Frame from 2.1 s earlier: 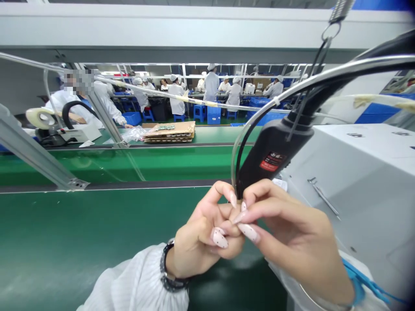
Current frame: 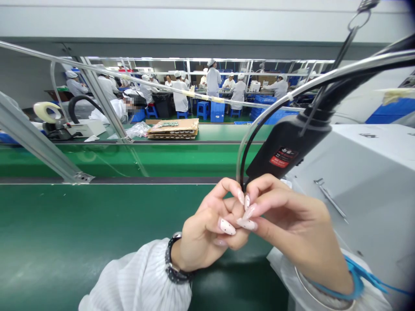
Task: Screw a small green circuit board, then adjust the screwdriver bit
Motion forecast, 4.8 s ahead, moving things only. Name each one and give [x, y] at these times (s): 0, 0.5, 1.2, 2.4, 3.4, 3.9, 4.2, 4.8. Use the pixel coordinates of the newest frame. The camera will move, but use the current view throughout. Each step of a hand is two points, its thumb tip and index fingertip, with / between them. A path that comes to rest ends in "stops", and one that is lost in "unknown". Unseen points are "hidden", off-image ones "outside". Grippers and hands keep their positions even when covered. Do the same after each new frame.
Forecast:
left hand: [231, 233]/[238, 204] [233, 234]/[237, 203] [232, 230]/[238, 203] [234, 226]/[242, 204] [233, 188]/[230, 213] [230, 197]/[231, 221] [233, 204]/[234, 228] [232, 208]/[238, 230]
right hand: [243, 218]/[249, 223] [243, 218]/[250, 222] [246, 217]/[250, 223] [245, 218]/[254, 222] [238, 223]/[246, 209] [233, 232]/[243, 209] [232, 236]/[247, 218] [234, 230]/[249, 219]

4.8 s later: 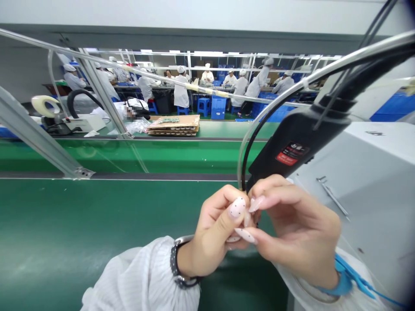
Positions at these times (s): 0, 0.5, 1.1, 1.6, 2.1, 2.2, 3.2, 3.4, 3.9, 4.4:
left hand: [237, 204]/[242, 226] [234, 208]/[247, 226] [233, 205]/[247, 224] [234, 206]/[247, 227] [235, 203]/[246, 223] [236, 203]/[245, 224] [237, 196]/[241, 220] [234, 194]/[226, 215] [225, 201]/[218, 228] [234, 192]/[222, 218]
right hand: [238, 226]/[254, 215] [239, 228]/[258, 216] [241, 225]/[257, 216] [240, 225]/[255, 216] [242, 223]/[256, 216] [242, 224]/[256, 216] [238, 222]/[254, 215] [233, 221]/[246, 210] [224, 226]/[233, 195] [230, 213]/[233, 186]

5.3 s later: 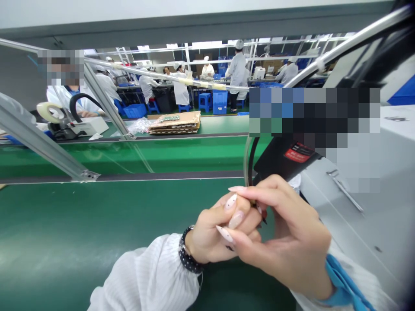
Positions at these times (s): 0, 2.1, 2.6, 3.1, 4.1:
black electric screwdriver: [298, 148] hidden [304, 162] [299, 154] [296, 149]

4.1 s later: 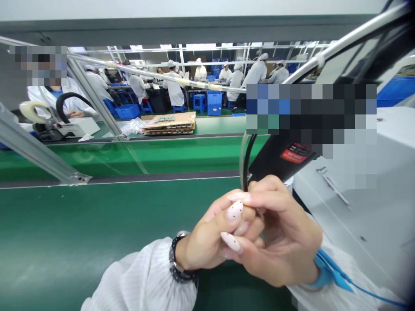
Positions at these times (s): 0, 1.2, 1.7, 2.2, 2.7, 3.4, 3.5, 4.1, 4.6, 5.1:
black electric screwdriver: [293, 147] [282, 147] [281, 148] [279, 148] [281, 148] [273, 148] [275, 148] [283, 146] stops
left hand: [237, 204]/[233, 231] [238, 209]/[225, 253] [232, 217]/[217, 253] [228, 218]/[213, 258] [230, 212]/[217, 252] [232, 227]/[210, 268] [233, 226]/[211, 268] [238, 209]/[219, 245] [232, 212]/[209, 243] [234, 198]/[215, 238]
right hand: [234, 227]/[237, 205] [302, 257]/[293, 212] [290, 262]/[286, 213] [277, 262]/[284, 222] [261, 258]/[283, 233] [287, 265]/[289, 224] [288, 267]/[291, 225] [272, 250]/[284, 221] [264, 239]/[281, 220] [260, 237]/[279, 221]

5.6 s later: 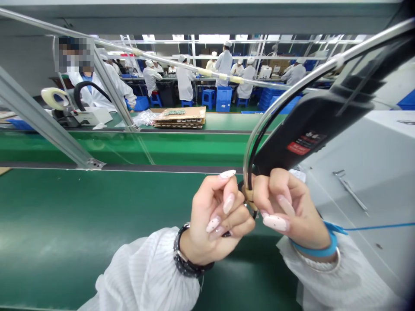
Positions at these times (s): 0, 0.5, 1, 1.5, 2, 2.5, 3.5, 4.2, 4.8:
black electric screwdriver: [300, 138] [299, 137] [306, 136] [312, 131] [311, 131] [312, 130] [318, 128] stops
left hand: [233, 177]/[219, 212] [224, 167]/[217, 189] [223, 166]/[230, 195] [225, 175]/[233, 198] [232, 176]/[244, 209] [228, 177]/[243, 210] [244, 185]/[250, 226] [246, 191]/[255, 236] [246, 191]/[256, 235]
right hand: [264, 221]/[290, 211] [259, 220]/[284, 213] [262, 217]/[271, 187] [272, 183]/[264, 172] [276, 179]/[269, 179] [275, 180]/[267, 181] [285, 187]/[275, 186] [283, 190]/[275, 189] [288, 191]/[273, 188]

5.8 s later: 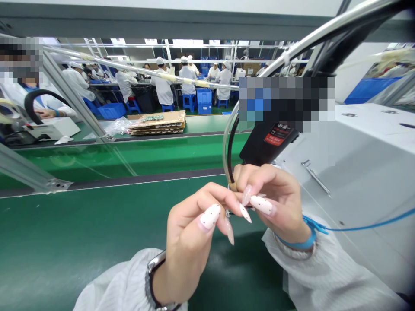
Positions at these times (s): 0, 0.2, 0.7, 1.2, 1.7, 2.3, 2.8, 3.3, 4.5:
black electric screwdriver: [274, 131] [274, 133] [267, 132] [264, 139] [267, 141] [268, 140] [268, 140] [267, 141] [265, 143]
left hand: [222, 207]/[234, 247] [225, 204]/[227, 221] [260, 263]/[236, 255] [227, 217]/[231, 183] [218, 215]/[228, 170] [220, 220]/[233, 174] [213, 217]/[225, 169] [207, 212]/[217, 163] [204, 204]/[220, 155]
right hand: [253, 203]/[249, 204] [253, 207]/[250, 205] [290, 197]/[283, 201] [269, 208]/[237, 195] [279, 223]/[226, 181] [283, 225]/[230, 184] [289, 232]/[225, 178] [284, 240]/[226, 166] [291, 218]/[225, 148]

